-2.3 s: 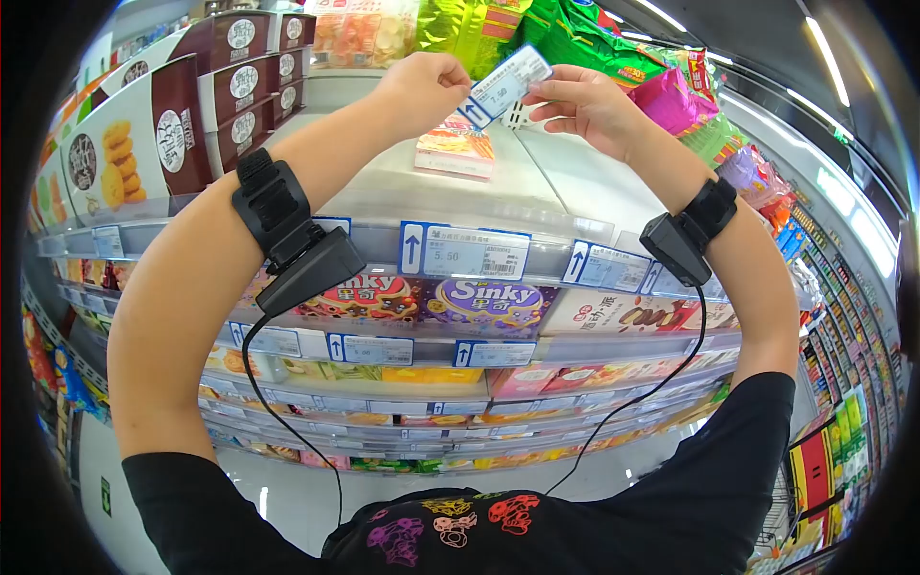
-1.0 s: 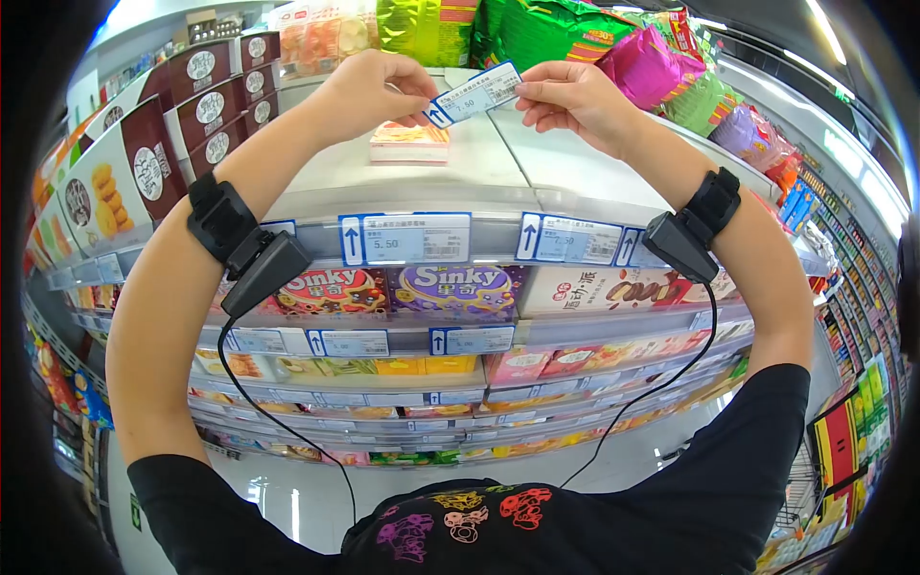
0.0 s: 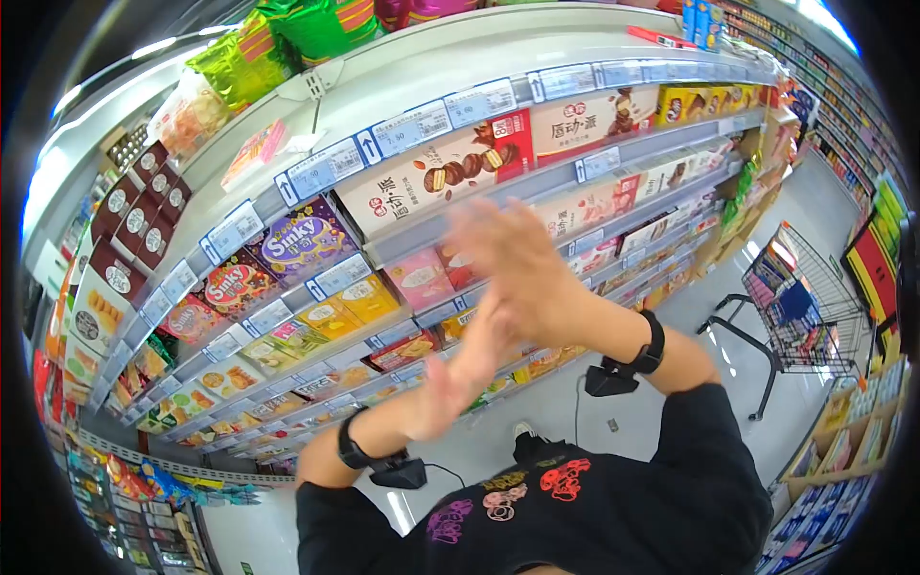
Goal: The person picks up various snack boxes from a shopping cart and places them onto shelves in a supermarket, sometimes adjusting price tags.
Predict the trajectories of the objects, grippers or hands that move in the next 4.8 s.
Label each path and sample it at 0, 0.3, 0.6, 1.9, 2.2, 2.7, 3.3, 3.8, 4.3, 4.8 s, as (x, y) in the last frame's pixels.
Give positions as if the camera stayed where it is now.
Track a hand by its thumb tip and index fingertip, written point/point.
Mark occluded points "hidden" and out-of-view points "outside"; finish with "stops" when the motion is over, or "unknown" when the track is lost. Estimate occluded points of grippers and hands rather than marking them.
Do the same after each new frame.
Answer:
blue Pocky box: hidden hidden hidden (819, 300) (819, 300) (816, 306) (810, 314) (834, 248) (827, 232) (816, 242)
left hand: (433, 369)/(520, 291) (615, 464)/(647, 410) (668, 412)/(669, 376) (810, 319)/(806, 313) (808, 301)/(803, 298) (818, 288)/(814, 295) (814, 313)/(810, 314) (837, 249)/(837, 257) (831, 228)/(833, 235) (820, 245)/(814, 241)
right hand: (479, 311)/(456, 239) (584, 357)/(538, 358) (717, 411)/(698, 387) (829, 314)/(821, 312) (821, 300)/(819, 300) (820, 312)/(820, 319) (815, 316)/(813, 324) (844, 260)/(845, 251) (837, 234)/(830, 232) (828, 249)/(817, 239)

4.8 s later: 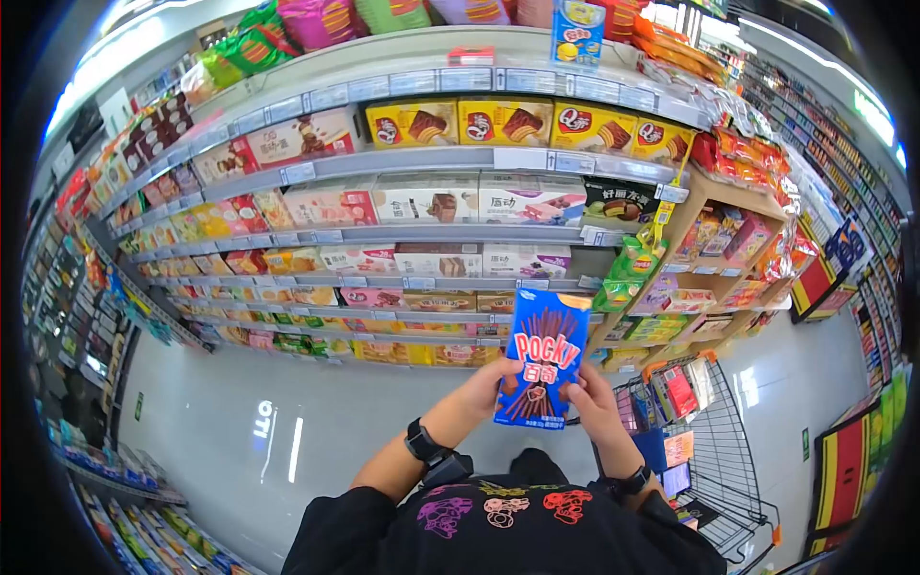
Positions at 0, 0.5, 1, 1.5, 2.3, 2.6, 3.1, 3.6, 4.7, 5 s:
blue Pocky box: (542, 359) (475, 282) (523, 224) (516, 202) (524, 203) (516, 206) (524, 213) (496, 219) (332, 206) (331, 211)
left hand: (519, 361)/(553, 358) (458, 279)/(487, 269) (515, 229)/(501, 204) (502, 192)/(498, 178) (510, 195)/(507, 188) (502, 197)/(499, 189) (510, 203)/(506, 195) (482, 213)/(484, 209) (318, 210)/(324, 198) (315, 217)/(318, 210)
right hand: (568, 387)/(561, 359) (486, 361)/(498, 276) (591, 248)/(530, 240) (571, 210)/(514, 214) (574, 211)/(523, 210) (561, 212)/(510, 216) (571, 221)/(517, 225) (545, 228)/(491, 234) (341, 216)/(342, 203) (339, 228)/(345, 213)

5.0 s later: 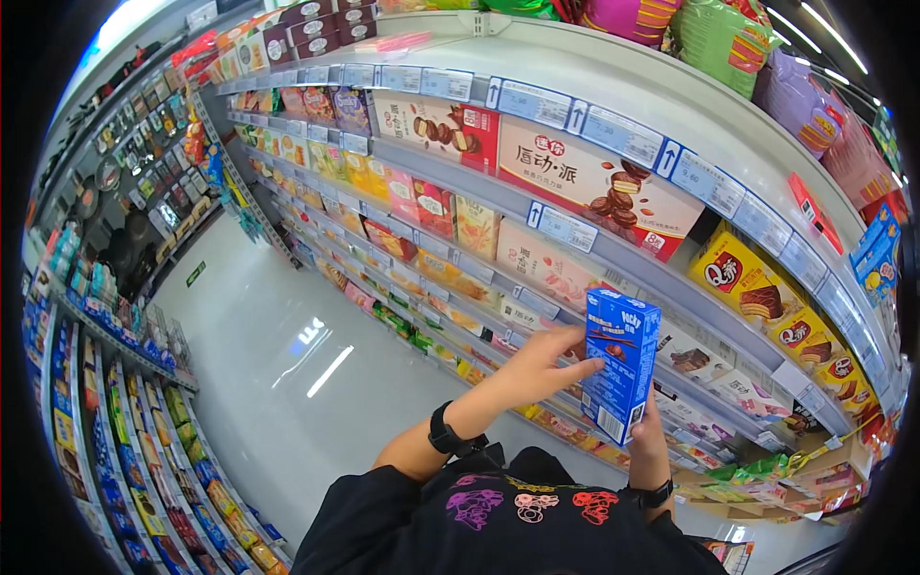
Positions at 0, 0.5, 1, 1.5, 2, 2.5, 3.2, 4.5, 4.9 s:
blue Pocky box: (618, 364) (645, 379) (604, 433) (473, 495) (332, 322) (269, 224) (240, 94) (290, 20) (291, 22)
left hand: (598, 369)/(599, 348) (630, 384)/(636, 354) (582, 453)/(594, 412) (446, 520)/(486, 464) (306, 357)/(344, 308) (259, 245)/(284, 217) (234, 120)/(249, 99) (301, 32)/(303, 12) (299, 31)/(303, 14)
right hand: (637, 429)/(623, 359) (645, 439)/(655, 379) (590, 491)/(623, 438) (455, 544)/(505, 500) (326, 377)/(373, 343) (253, 263)/(289, 230) (263, 134)/(253, 95) (307, 41)/(301, 3) (308, 44)/(302, 5)

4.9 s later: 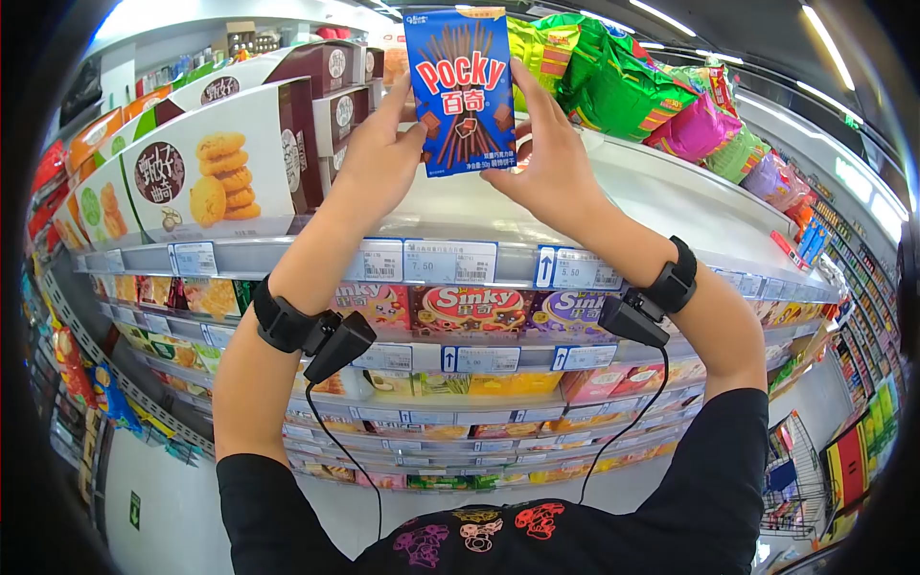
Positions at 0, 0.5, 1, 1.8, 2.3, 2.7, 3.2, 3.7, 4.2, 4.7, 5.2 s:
blue Pocky box: (461, 93) (457, 138) (468, 177) (467, 180) (469, 173) (573, 194) hidden hidden hidden hidden hidden
left hand: (421, 121)/(408, 74) (426, 133)/(414, 90) (443, 185)/(448, 165) (437, 178)/(446, 171) (439, 191)/(453, 183) (551, 220)/(580, 197) (724, 496)/(733, 484) (766, 478)/(766, 476) (798, 457)/(796, 458) (795, 483)/(791, 488) (794, 489)/(786, 490)
right hand: (490, 172)/(519, 62) (481, 186)/(494, 115) (495, 189)/(484, 164) (501, 196)/(489, 175) (503, 186)/(478, 175) (729, 289)/(723, 269) (714, 532)/(718, 523) (748, 510)/(750, 507) (795, 476)/(797, 471) (783, 497)/(777, 503) (796, 490)/(795, 494)

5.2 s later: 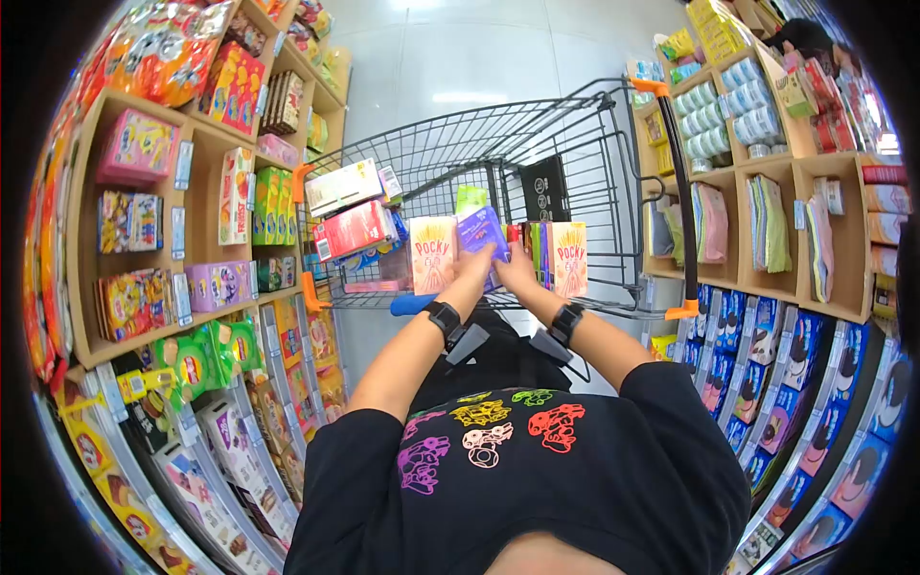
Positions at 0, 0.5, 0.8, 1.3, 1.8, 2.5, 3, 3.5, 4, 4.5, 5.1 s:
purple Pocky box: (483, 241) (382, 462) outside outside outside outside outside (239, 558) outside outside outside
left hand: (492, 247)/(479, 247) (343, 493)/(367, 444) outside outside outside outside outside (262, 572)/(262, 554) outside outside outside
right hand: (496, 260)/(506, 247) (419, 459)/(389, 425) outside outside outside (234, 558)/outside (227, 552)/outside outside/(199, 552) outside/(200, 570) outside/(210, 562) outside/(224, 564)

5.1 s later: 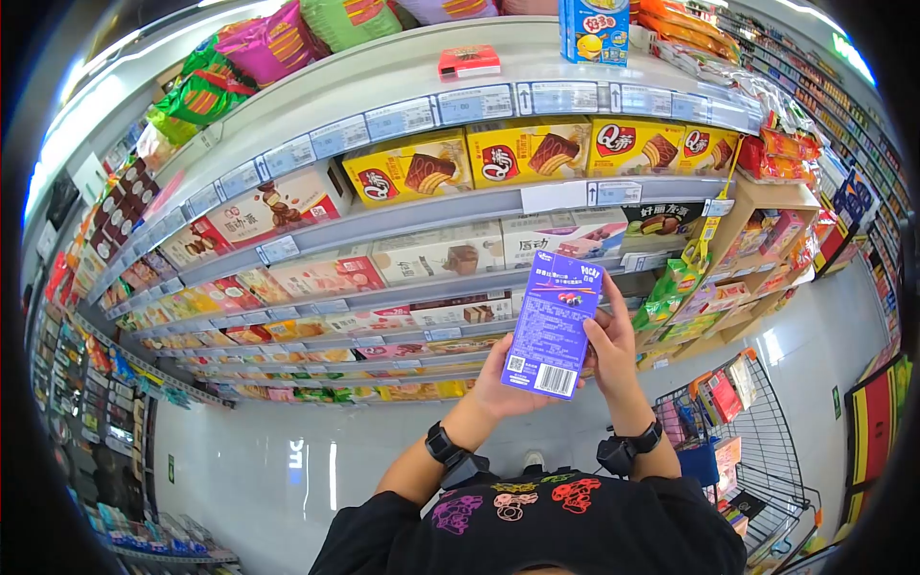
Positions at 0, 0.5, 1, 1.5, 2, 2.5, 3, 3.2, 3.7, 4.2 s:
purple Pocky box: (552, 323) (446, 330) (382, 348) (355, 313) (331, 249) (358, 38) (390, 57) (396, 67) (405, 70) (407, 69)
left hand: (505, 329)/(572, 331) (397, 335)/(459, 332) (339, 350)/(396, 347) (359, 365)/(320, 305) (321, 312)/(291, 259) (329, 70)/(335, 35) (376, 75)/(383, 66) (381, 81)/(380, 72) (389, 88)/(399, 70) (391, 84)/(405, 70)
right hand: (585, 322)/(604, 275) (480, 331)/(507, 279) (407, 351)/(439, 303) (344, 355)/(356, 321) (345, 273)/(350, 224) (364, 28)/(393, 28) (401, 74)/(407, 61) (415, 80)/(412, 60) (451, 77)/(442, 54) (468, 73)/(441, 56)

